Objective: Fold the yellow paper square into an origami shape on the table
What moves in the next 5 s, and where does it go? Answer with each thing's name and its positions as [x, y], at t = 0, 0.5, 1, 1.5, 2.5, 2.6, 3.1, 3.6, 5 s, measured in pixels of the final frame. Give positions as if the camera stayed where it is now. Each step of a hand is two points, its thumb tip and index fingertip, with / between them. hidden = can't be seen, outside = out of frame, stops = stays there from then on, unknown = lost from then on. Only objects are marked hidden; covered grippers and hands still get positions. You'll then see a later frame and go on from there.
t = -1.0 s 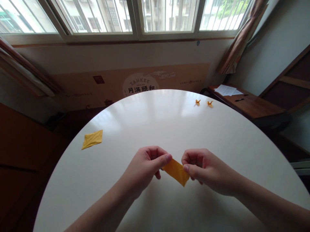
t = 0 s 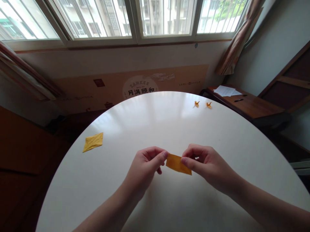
folded yellow paper: [178, 164] [177, 172] [176, 157] [175, 156] [175, 159] [174, 159] [174, 157] [174, 155] [176, 160]
left hand: [171, 153]/[170, 160] [176, 161]/[174, 168] [167, 150]/[165, 156] [159, 145]/[158, 149] [170, 166]/[175, 166] [169, 165]/[174, 166] [165, 161]/[171, 161] [163, 160]/[176, 160] [168, 173]/[181, 173]
right hand: [180, 159]/[183, 166] [175, 167]/[178, 172] [181, 154]/[185, 159] [181, 151]/[179, 148] [189, 153]/[181, 147] [188, 154]/[179, 147] [182, 153]/[175, 146] [180, 155]/[176, 153] [184, 165]/[181, 166]

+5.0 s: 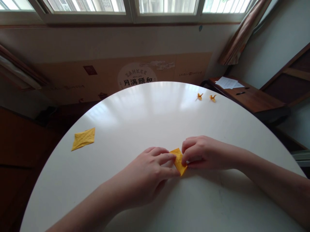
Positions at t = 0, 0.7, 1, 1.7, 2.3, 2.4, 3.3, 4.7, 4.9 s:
folded yellow paper: [179, 161] [180, 164] [181, 165] [181, 167] [184, 171] [184, 170] [185, 174] [184, 170] [184, 171]
left hand: [169, 177]/[185, 177] [168, 180]/[182, 178] [166, 181]/[181, 176] [168, 181]/[177, 182] [171, 186]/[183, 182] [171, 186]/[184, 183] [171, 195]/[186, 190] [172, 195]/[184, 189] [173, 192]/[182, 188]
right hand: [188, 167]/[184, 168] [187, 169]/[183, 173] [185, 165]/[179, 164] [188, 169]/[186, 168] [192, 178]/[190, 180] [193, 178]/[190, 181] [191, 181]/[193, 183] [188, 173]/[191, 178] [188, 173]/[192, 178]

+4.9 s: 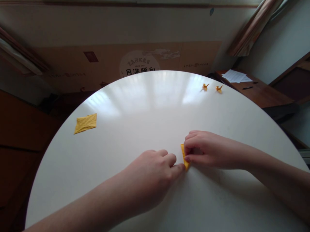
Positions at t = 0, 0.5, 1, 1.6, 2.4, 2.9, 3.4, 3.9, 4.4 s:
left hand: [172, 176]/[181, 174] [174, 175]/[177, 175] [175, 177]/[182, 173] [175, 176]/[182, 173] [170, 182]/[178, 182] [172, 181]/[183, 178] [172, 175]/[183, 172] [171, 177]/[181, 174] [170, 178]/[182, 175]

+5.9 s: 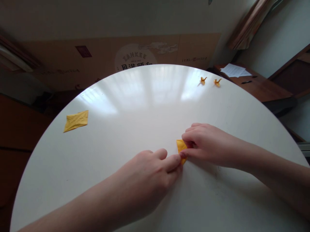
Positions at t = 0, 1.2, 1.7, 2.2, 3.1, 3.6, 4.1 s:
folded yellow paper: [182, 150] [183, 151] [184, 151] [177, 147] [172, 151] [172, 151] [175, 153]
left hand: [168, 177]/[182, 171] [170, 185]/[184, 176] [171, 183]/[183, 177] [178, 187]/[187, 173] [181, 186]/[185, 167] [181, 190]/[185, 164] [179, 196]/[187, 169]
right hand: [182, 152]/[198, 153] [190, 151]/[207, 154] [191, 137]/[200, 139] [184, 147]/[187, 148] [186, 152]/[184, 156] [184, 150]/[187, 159] [182, 147]/[182, 154]

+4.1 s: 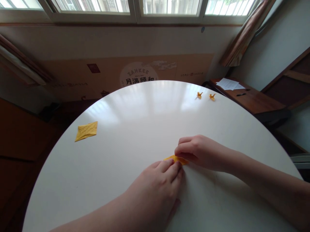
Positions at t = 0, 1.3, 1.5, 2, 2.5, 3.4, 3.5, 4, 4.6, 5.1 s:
folded yellow paper: [176, 160] [177, 161] [176, 160] [174, 161] [178, 160] [170, 162] [168, 164] [163, 167] [176, 149] [174, 154]
left hand: [181, 200]/[188, 176] [180, 200]/[186, 176] [182, 201]/[187, 175] [181, 204]/[188, 178] [171, 164]/[171, 171] [172, 163]/[174, 165] [171, 165]/[174, 167] [164, 167]/[167, 173] [165, 149]/[167, 152] [168, 153]/[165, 151]
right hand: [183, 155]/[183, 161] [194, 158]/[201, 168] [187, 159]/[191, 167] [180, 155]/[179, 162] [182, 132]/[178, 132] [184, 128]/[179, 128] [183, 128]/[179, 128] [183, 129]/[178, 130] [185, 141]/[174, 133] [183, 153]/[178, 149]

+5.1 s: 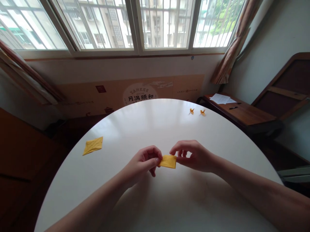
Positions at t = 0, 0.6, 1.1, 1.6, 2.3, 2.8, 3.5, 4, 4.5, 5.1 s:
folded yellow paper: [168, 162] [168, 172] [168, 168] [169, 171] stops
left hand: [163, 161]/[161, 160] [158, 163]/[165, 161] [164, 172]/[172, 176] [160, 177]/[169, 182] [161, 179]/[161, 187] [157, 192]/[163, 185] [155, 193]/[164, 184] [168, 206]/[173, 185] [170, 202]/[172, 185] [169, 200]/[172, 185]
right hand: [175, 161]/[171, 158] [174, 176]/[173, 178] [174, 175]/[173, 176] [175, 176]/[172, 179] [174, 170]/[175, 175] [172, 169]/[175, 174] stops

